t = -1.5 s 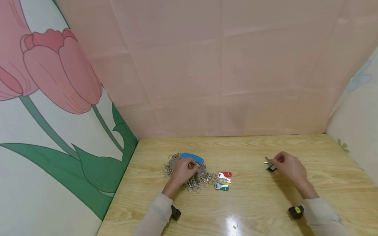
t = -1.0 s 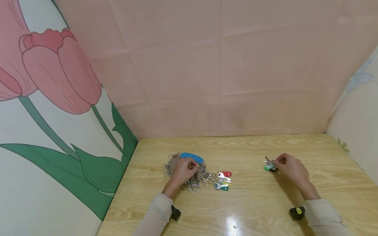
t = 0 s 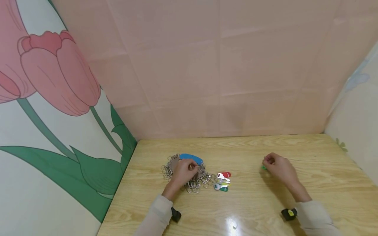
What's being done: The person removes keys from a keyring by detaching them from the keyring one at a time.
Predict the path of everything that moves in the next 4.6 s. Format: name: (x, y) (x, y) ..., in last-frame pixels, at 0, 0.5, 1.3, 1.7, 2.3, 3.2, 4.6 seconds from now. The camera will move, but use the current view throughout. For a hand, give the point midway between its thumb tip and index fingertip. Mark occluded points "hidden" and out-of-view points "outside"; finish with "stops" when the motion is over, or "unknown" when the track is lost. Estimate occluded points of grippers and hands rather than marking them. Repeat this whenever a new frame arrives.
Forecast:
left hand: (205, 167) (206, 167) (213, 169) (216, 169) (220, 170) (222, 176) (222, 174)
right hand: (271, 161) (263, 161) (247, 165) (239, 170) (231, 173) (225, 178) (224, 173)

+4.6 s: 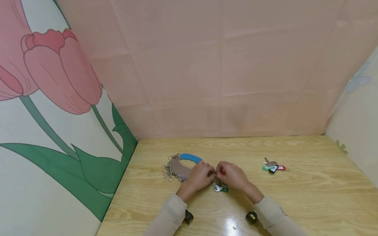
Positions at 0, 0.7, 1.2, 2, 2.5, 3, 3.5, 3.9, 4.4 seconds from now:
red key tag: (223, 172) (223, 171) (222, 170) (214, 168) (215, 168) (215, 169) stops

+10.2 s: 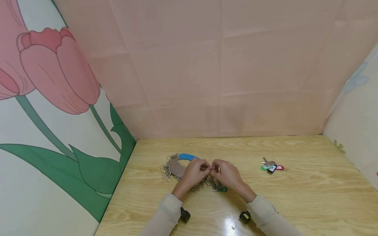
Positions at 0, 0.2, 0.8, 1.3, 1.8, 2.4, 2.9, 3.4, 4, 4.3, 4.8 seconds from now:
red key tag: hidden hidden hidden (211, 173) (210, 173) (213, 171) (216, 169) (219, 167) (224, 165) (227, 165) (232, 163)
left hand: (218, 169) (218, 169) (218, 168) (218, 169) (217, 168) (215, 168) (214, 168) (213, 167) (210, 167) (209, 167) (207, 168)
right hand: (219, 172) (219, 172) (220, 171) (221, 171) (222, 170) (225, 167) (227, 165) (230, 163) (236, 161) (239, 161) (245, 159)

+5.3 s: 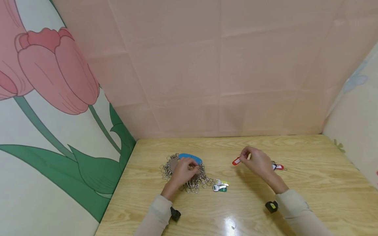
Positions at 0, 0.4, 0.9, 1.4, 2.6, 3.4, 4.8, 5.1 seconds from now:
red key tag: (237, 161) (242, 161) (249, 160) (255, 158) (260, 169) stops
left hand: (206, 168) (204, 168) (203, 168) (203, 168) (204, 169) (204, 169) (214, 174) (216, 175)
right hand: (249, 158) (255, 157) (261, 156) (268, 154) (273, 160) (268, 162) (239, 172) (234, 174)

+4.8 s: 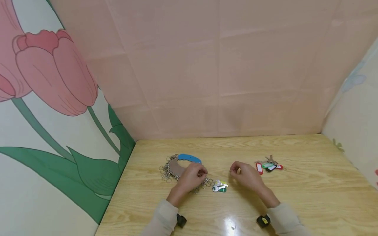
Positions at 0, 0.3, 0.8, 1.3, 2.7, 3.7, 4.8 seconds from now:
left hand: (214, 174) (216, 176) (219, 178) (221, 180) (220, 181) (220, 176) (220, 176)
right hand: (239, 172) (233, 174) (227, 177) (222, 180) (222, 181) (222, 176) (221, 174)

